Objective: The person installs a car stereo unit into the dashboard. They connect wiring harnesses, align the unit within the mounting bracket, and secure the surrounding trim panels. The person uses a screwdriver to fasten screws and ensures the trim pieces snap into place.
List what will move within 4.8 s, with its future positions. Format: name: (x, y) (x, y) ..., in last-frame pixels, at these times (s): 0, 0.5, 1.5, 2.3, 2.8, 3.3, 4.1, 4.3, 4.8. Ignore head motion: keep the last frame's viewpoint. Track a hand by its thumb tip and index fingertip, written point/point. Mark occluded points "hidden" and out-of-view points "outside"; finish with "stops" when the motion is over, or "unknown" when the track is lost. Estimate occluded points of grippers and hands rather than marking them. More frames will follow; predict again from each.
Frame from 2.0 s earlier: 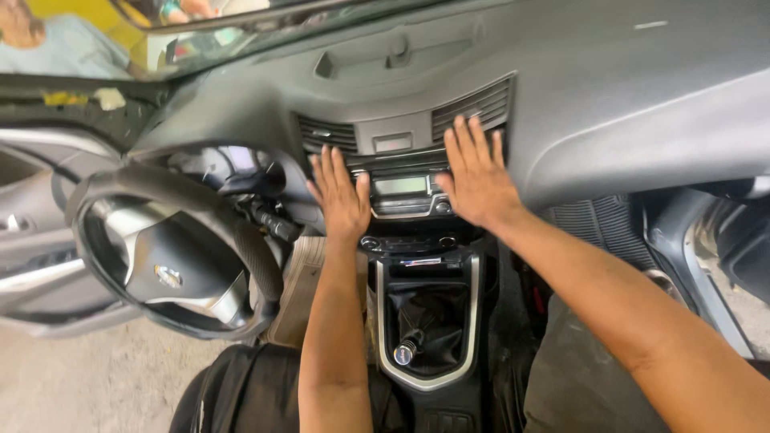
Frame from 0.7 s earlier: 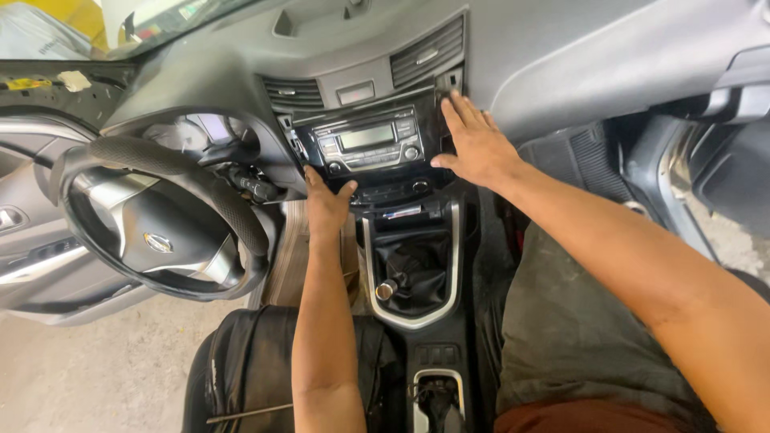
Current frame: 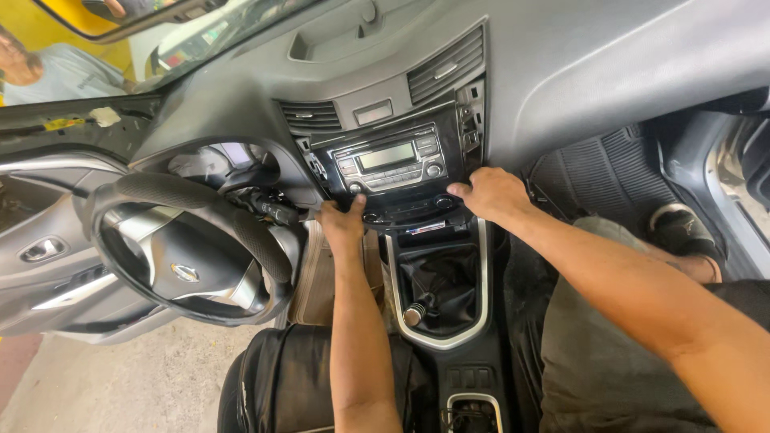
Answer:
glossy black stereo trim panel: (395, 171) (388, 172) (389, 173) (386, 174) (383, 162) (372, 170) (381, 164) (379, 162) (376, 160)
left hand: (363, 194)/(334, 200) (362, 196)/(331, 200) (359, 199)/(329, 202) (374, 202)/(329, 207) (358, 212)/(334, 205) (364, 222)/(340, 211) (358, 222)/(336, 210) (362, 216)/(342, 207) (363, 217)/(339, 202)
right hand: (449, 181)/(479, 190) (383, 251)/(403, 241) (451, 230)/(468, 225) (400, 244)/(413, 232) (392, 227)/(407, 213) (359, 256)/(368, 239) (321, 221)/(321, 215) (340, 154)/(338, 147) (329, 245)/(343, 232)

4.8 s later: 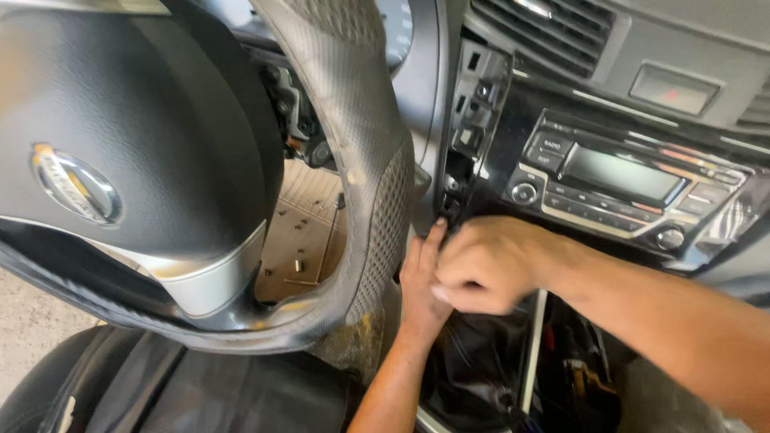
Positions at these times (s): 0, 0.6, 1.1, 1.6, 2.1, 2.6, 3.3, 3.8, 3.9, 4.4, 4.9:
glossy black stereo trim panel: (608, 198) (604, 190) (681, 213) (675, 209) (627, 204) (653, 214) (641, 221) (649, 217) (658, 213) (677, 234) (664, 246)
left hand: (462, 257)/(441, 216) (474, 257)/(442, 216) (577, 194)/(511, 146) (629, 46)/(527, 61) (584, 50)/(492, 78) (580, 75)/(498, 75) (570, 83)/(489, 82) (606, 58)/(524, 83) (615, 51)/(535, 82) (627, 39)/(553, 78) (579, 65)/(521, 108)
right hand: (440, 303)/(482, 292) (508, 325)/(552, 324) outside outside outside outside outside outside outside outside outside

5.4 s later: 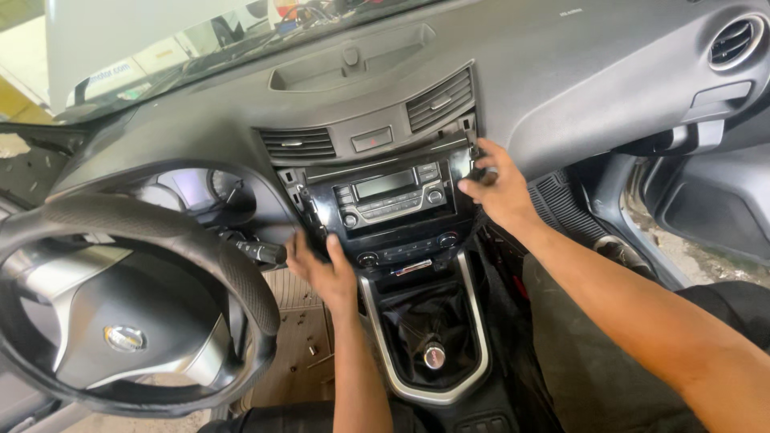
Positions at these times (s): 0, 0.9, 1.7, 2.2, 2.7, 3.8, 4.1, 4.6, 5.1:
glossy black stereo trim panel: (391, 207) (411, 214) (424, 257) (410, 209) (390, 200) (391, 199) (391, 200) (390, 200) (402, 191)
left hand: (333, 238)/(300, 232) (362, 260)/(339, 254) (344, 291)/(347, 283) (356, 255)/(328, 241) (345, 248)/(324, 236) (348, 251)/(319, 243) (352, 249)/(327, 241) (355, 249)/(326, 240) (349, 242)/(332, 235)
right hand: (464, 184)/(480, 145) (469, 232)/(480, 202) (475, 254)/(487, 227) (465, 227)/(477, 199) (461, 219)/(475, 197) (455, 215)/(473, 193) (454, 214)/(471, 194) (453, 212)/(470, 191) (456, 200)/(479, 187)

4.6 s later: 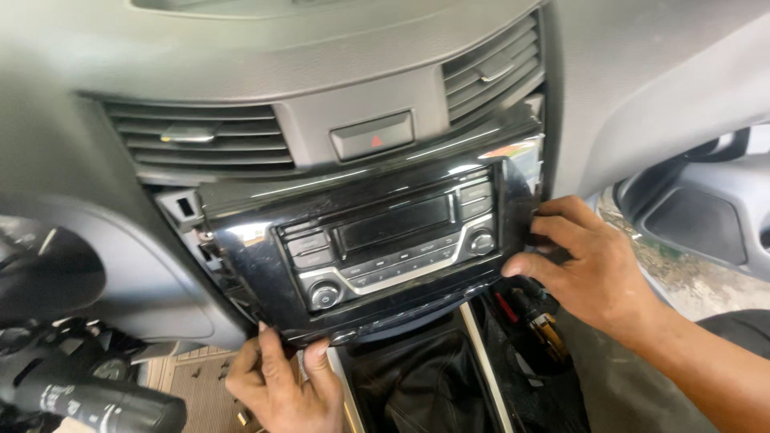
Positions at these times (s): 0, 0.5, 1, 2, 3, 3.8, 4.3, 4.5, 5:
glossy black stereo trim panel: (387, 243) (413, 229) (408, 228) (446, 279) (437, 274) (449, 267) (428, 245) (421, 249) (426, 252)
left hand: (324, 336)/(266, 324) (315, 332)/(280, 319) (309, 326)/(270, 315) (300, 243)/(233, 184) (292, 217)/(255, 178) (305, 226)/(250, 176) (302, 259)/(240, 199) (298, 265)/(235, 207) (301, 265)/(237, 207)
right hand: (509, 267)/(530, 225) (512, 244)/(543, 218) (513, 241)/(547, 219) (539, 277)/(565, 241) (595, 74)/(585, 153) (526, 424)/(556, 392) outside/(500, 413) (431, 427)/(465, 398) (432, 420)/(463, 382)

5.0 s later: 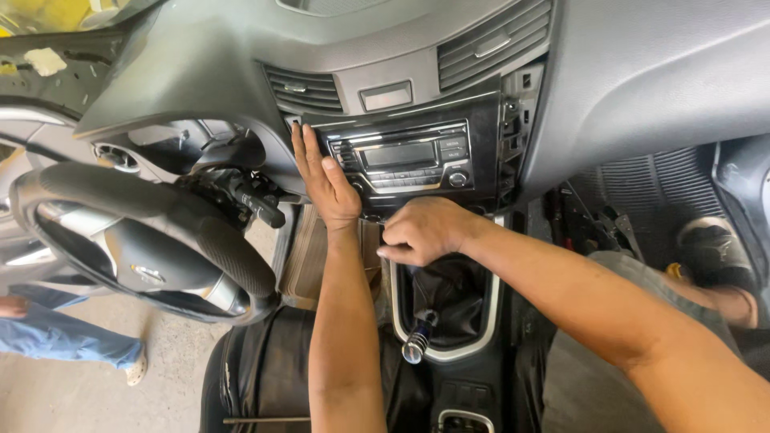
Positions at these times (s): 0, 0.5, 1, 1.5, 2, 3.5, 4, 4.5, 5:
glossy black stereo trim panel: (403, 168) (409, 174) (403, 182) (420, 239) (436, 275) (435, 297) stops
teal and black screwdriver: hidden hidden hidden hidden hidden (640, 206) (709, 293) (548, 267) (545, 261)
left hand: (327, 161)/(306, 128) (326, 133)/(300, 143) (311, 144)/(304, 166) (329, 225)/(315, 230) (338, 287)/(343, 291) (422, 208)/(388, 139) (416, 221)/(404, 139) (414, 205)/(403, 131) (407, 195)/(409, 126)
right hand: (383, 253)/(410, 245) (493, 161)/(522, 133) (468, 186)/(497, 154) (511, 255)/(523, 230) (535, 324)/(521, 282) (626, 214)/(634, 190) (740, 336)/outside (581, 322)/(584, 305) (573, 321)/(558, 282)

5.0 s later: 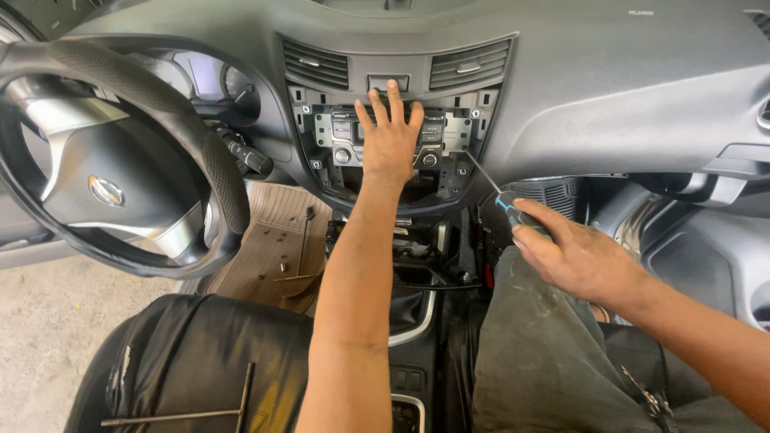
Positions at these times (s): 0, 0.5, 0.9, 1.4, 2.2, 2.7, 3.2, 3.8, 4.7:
glossy black stereo trim panel: (403, 265) (403, 265) (403, 265) (399, 264) (412, 255) (400, 186) (397, 157) (393, 153) (396, 150)
teal and black screwdriver: (508, 202) (558, 193) (590, 219) (534, 245) hidden hidden hidden hidden hidden
left hand: (398, 160)/(413, 101) (397, 140)/(406, 95) (400, 174)/(421, 100) (403, 277)/(387, 265) (353, 269)/(347, 252) (302, 136)/(301, 136) (381, 184)/(311, 161) (375, 177)/(312, 159) (365, 166)/(316, 158)
right hand: (523, 252)/(515, 218) (600, 219)/(607, 191) (596, 232)/(606, 216) (539, 254)/(541, 247) (483, 274)/(484, 255) (488, 159)/(493, 142) (483, 125)/(487, 110) (462, 131)/(485, 99) (441, 182)/(487, 126)

